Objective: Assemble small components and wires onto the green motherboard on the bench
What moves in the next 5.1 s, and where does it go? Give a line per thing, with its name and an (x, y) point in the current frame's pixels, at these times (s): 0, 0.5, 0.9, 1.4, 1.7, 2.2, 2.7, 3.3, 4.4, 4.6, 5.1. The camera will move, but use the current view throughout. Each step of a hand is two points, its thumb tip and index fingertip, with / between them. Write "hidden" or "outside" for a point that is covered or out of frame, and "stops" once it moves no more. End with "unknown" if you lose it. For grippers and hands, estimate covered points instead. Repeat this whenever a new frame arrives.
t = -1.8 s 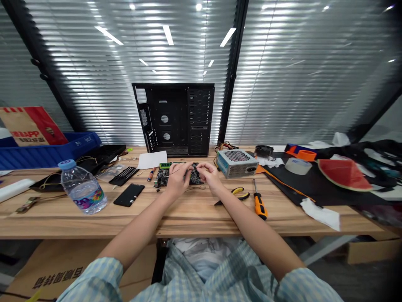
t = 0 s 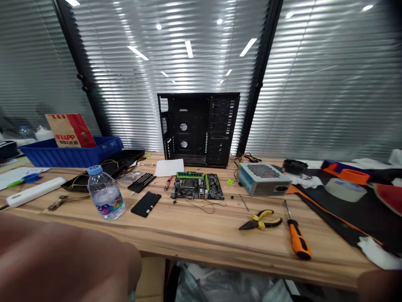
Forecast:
small orange precision screwdriver with blue cap: (168, 184) (168, 184) (168, 184) (168, 184) (168, 184) (167, 184) (171, 176) (176, 166) (207, 174) (204, 177) (203, 177)

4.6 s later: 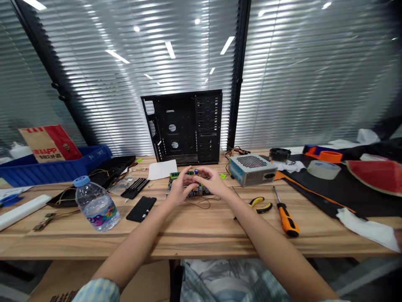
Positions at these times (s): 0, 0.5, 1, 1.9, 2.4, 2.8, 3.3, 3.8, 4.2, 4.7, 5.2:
small orange precision screwdriver with blue cap: (196, 175) (195, 176) (196, 176) (196, 181) stops
left hand: (197, 185)/(191, 167) (195, 183)/(191, 168) (198, 186)/(195, 171) (194, 182)/(190, 170) (196, 184)/(192, 173) stops
right hand: (194, 178)/(194, 173) (194, 178)/(194, 174) (196, 177)/(194, 173) (199, 183)/(200, 181) (200, 186)/(200, 182) (201, 184)/(201, 183) (200, 186)/(201, 183) (200, 185)/(200, 182) (200, 183)/(200, 180) (199, 185)/(199, 184) (199, 186)/(199, 185)

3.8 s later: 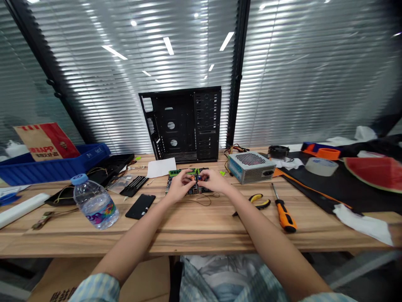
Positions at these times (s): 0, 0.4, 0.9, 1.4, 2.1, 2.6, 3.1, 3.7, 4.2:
small orange precision screwdriver with blue cap: (197, 180) (196, 180) (194, 181) (193, 181) (194, 182) (195, 181) (182, 173) (168, 181) (157, 188)
left hand: (196, 182)/(193, 172) (196, 182)/(193, 173) (196, 184)/(193, 174) (193, 183)/(192, 172) (194, 183)/(195, 178) (194, 182)/(194, 175) (183, 173)/(183, 167) (157, 182)/(159, 177) (185, 182)/(185, 179)

